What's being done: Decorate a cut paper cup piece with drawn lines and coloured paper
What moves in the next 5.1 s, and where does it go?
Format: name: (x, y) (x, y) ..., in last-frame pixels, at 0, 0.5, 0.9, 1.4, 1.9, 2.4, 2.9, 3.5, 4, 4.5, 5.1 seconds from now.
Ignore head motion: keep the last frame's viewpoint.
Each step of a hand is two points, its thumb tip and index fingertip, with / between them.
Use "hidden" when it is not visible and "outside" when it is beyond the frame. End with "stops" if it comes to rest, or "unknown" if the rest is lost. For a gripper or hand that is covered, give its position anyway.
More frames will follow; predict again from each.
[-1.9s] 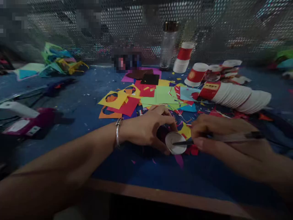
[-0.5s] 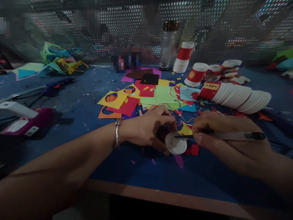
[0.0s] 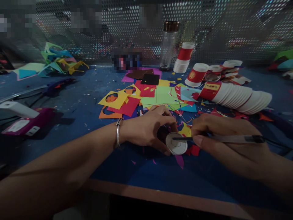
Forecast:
black pen with clear barrel: (219, 139) (220, 140) (219, 139) (221, 140) (222, 140) (219, 138) (224, 141) (221, 138) (222, 140) (228, 141) (222, 139)
right hand: (194, 136)/(198, 145) (194, 136)/(201, 147) (195, 135)/(201, 146) (197, 137)/(203, 149) (198, 135)/(202, 148) (195, 134)/(199, 144) (201, 136)/(209, 150) (197, 134)/(202, 144) (198, 135)/(207, 146) (203, 136)/(209, 150) (197, 134)/(204, 145)

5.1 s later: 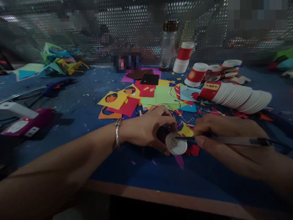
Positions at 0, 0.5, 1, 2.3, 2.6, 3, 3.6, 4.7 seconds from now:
right hand: (197, 134)/(204, 145) (203, 136)/(208, 151) (202, 133)/(211, 146) (199, 134)/(202, 146) (197, 137)/(201, 147) (199, 138)/(201, 150) (198, 137)/(200, 148) (198, 135)/(201, 146)

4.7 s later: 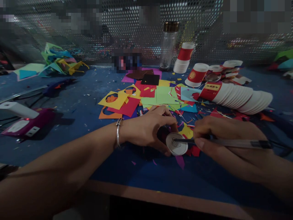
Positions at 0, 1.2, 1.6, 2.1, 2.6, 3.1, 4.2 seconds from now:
black pen with clear barrel: (222, 142) (225, 144) (227, 142) (229, 145) stops
right hand: (198, 137)/(201, 148) (202, 138)/(204, 149) (205, 135)/(211, 148) (202, 138)/(206, 151) (202, 137)/(206, 150) (206, 136)/(209, 148) (205, 135)/(208, 150)

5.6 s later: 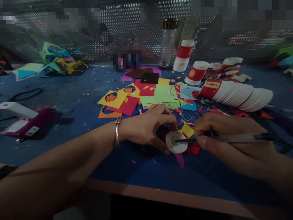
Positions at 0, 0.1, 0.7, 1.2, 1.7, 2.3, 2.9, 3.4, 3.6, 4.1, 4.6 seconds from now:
black pen with clear barrel: (224, 139) (225, 137) (227, 136) (225, 137) (218, 138) (227, 137) (226, 137) (226, 137) (233, 139) (234, 139) (237, 139)
right hand: (200, 136)/(203, 146) (200, 134)/(202, 144) (202, 133)/(202, 142) (199, 132)/(200, 141) (195, 133)/(197, 143) (200, 133)/(201, 141) (201, 132)/(203, 142) (203, 132)/(208, 141) (206, 133)/(208, 142) (207, 135)/(210, 144) (212, 135)/(215, 146)

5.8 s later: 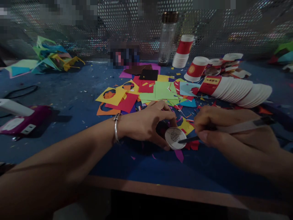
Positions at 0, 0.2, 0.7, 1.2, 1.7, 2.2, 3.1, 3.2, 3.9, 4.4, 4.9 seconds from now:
black pen with clear barrel: (227, 130) (225, 130) (222, 132) (219, 130) (217, 131) (216, 130) (214, 131) (214, 131) (218, 130) (218, 129) (214, 131)
right hand: (201, 129)/(204, 140) (200, 129)/(203, 141) (200, 131)/(204, 144) (195, 128)/(199, 140) (194, 129)/(196, 140) (193, 128)/(195, 139) (192, 129)/(194, 139) (192, 129)/(194, 139) (195, 127)/(198, 138) (194, 127)/(197, 138) (192, 128)/(193, 138)

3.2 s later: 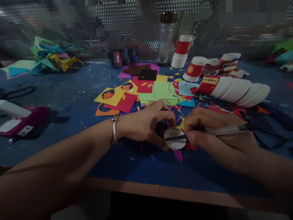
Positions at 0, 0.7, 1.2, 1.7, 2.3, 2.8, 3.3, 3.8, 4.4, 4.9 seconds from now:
black pen with clear barrel: (210, 133) (214, 131) (214, 131) (211, 132) (215, 130) (211, 131) (215, 130) (213, 131) (210, 131) (215, 130)

